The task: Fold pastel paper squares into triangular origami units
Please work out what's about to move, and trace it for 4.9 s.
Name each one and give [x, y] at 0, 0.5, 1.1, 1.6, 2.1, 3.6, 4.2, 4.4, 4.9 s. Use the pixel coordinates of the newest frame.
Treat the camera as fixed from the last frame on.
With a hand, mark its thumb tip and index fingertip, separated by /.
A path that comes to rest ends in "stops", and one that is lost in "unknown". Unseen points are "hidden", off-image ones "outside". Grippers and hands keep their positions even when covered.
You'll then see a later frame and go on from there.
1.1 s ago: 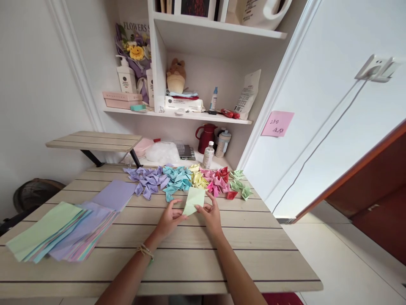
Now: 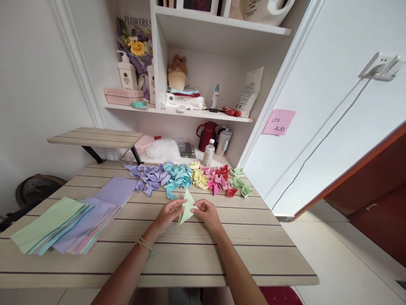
left hand: [186, 213]/[188, 203] [187, 209]/[181, 192] [187, 213]/[183, 195] [185, 210]/[186, 199] [183, 213]/[190, 203] [181, 204]/[180, 202] [186, 213]/[186, 208] [184, 209]/[184, 211] [183, 205]/[185, 205]
right hand: [193, 211]/[195, 207] [196, 206]/[197, 204] [191, 210]/[194, 204] [190, 212]/[189, 201] [193, 211]/[191, 201] [197, 207]/[196, 206] [192, 212]/[188, 206] [192, 212]/[186, 209] [187, 214]/[183, 208]

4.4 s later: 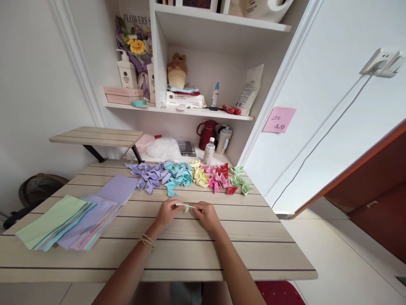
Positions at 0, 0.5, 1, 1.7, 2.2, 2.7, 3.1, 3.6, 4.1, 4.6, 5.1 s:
right hand: [193, 209]/[187, 206] [187, 211]/[183, 206] [192, 210]/[186, 206] [195, 207]/[192, 202] [194, 209]/[193, 204] [195, 204]/[192, 202] [192, 207]/[188, 207] [188, 220]/[187, 205] [195, 205]/[198, 192] [193, 203]/[191, 205] [194, 205]/[191, 204]

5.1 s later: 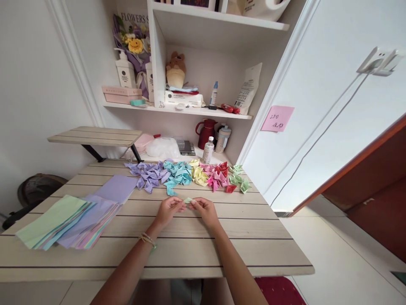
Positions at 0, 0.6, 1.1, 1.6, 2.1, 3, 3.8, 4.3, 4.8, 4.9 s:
light green origami paper: [188, 202] [188, 201] [184, 208] stops
left hand: [184, 203]/[183, 202] [185, 203]/[183, 199] [184, 205]/[185, 206] [183, 205]/[181, 208] [183, 203]/[183, 206] [185, 206]/[183, 206] [185, 207]/[188, 207] [185, 208]/[187, 210] [185, 204]/[185, 207] [184, 203]/[184, 205]
right hand: [193, 203]/[190, 202] [194, 202]/[191, 197] [190, 208]/[187, 205] [189, 211]/[185, 209] [189, 209]/[185, 207] [189, 205]/[189, 203] [190, 207]/[187, 202] [191, 208]/[188, 209] stops

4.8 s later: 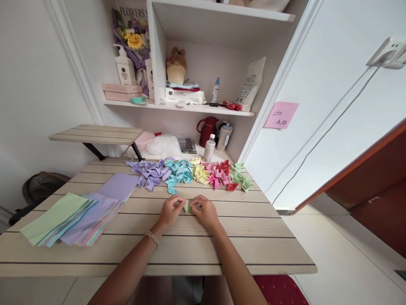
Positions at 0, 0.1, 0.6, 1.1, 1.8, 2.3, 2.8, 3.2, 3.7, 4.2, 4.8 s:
light green origami paper: [187, 206] [186, 205] [187, 204] [189, 203] [187, 202] [246, 185] stops
light green origami paper: [55, 217] [55, 217] [55, 217] [55, 217] [55, 217] [55, 217] [51, 215] [67, 206] [186, 202] [187, 204] [182, 204]
left hand: [186, 202]/[186, 205] [185, 201]/[185, 203] [188, 206]/[187, 202] [186, 202]/[185, 201] [184, 201]/[186, 193] [183, 200]/[183, 191] [78, 209]/[75, 218] [85, 211]/[87, 212] [178, 195]/[178, 192] [173, 195]/[173, 190] [179, 202]/[181, 198]
right hand: [192, 207]/[190, 207] [191, 206]/[189, 207] [190, 205]/[189, 205] [189, 205]/[189, 205] [196, 203]/[191, 204] [249, 181]/[246, 179] [243, 208]/[241, 201] [235, 210]/[233, 202] [200, 198]/[195, 194] [202, 200]/[198, 198] [191, 213]/[187, 204]

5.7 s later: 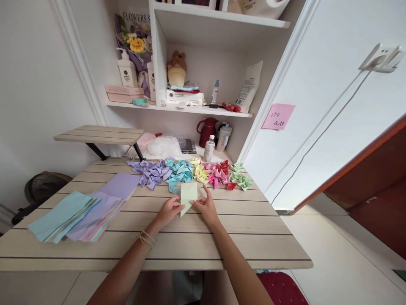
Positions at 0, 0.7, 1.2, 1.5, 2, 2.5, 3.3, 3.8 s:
light green origami paper: [188, 197] [182, 204] [183, 207] [185, 203] [186, 195] [187, 204] stops
left hand: [186, 207]/[186, 202] [180, 199]/[184, 198] [183, 208]/[184, 198] [184, 205]/[187, 197] [187, 208]/[182, 192] [186, 206]/[186, 195] [183, 208]/[183, 202] [181, 201]/[180, 202]
right hand: [193, 202]/[200, 187] [191, 210]/[191, 206] [189, 215]/[186, 210] [190, 207]/[191, 203] [190, 203]/[193, 194] [192, 206]/[189, 196] [195, 206]/[194, 202] [197, 202]/[196, 201]

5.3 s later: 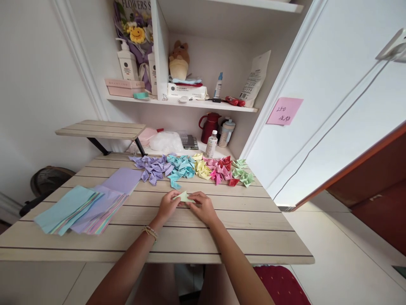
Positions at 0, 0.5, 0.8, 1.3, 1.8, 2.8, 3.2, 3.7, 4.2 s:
right hand: [189, 205]/[187, 198] [190, 203]/[185, 197] [192, 202]/[186, 197] [194, 199]/[193, 196] [194, 198]/[192, 195] [192, 201]/[190, 197] [190, 203]/[187, 198] [194, 201]/[189, 195] [193, 201]/[192, 199]

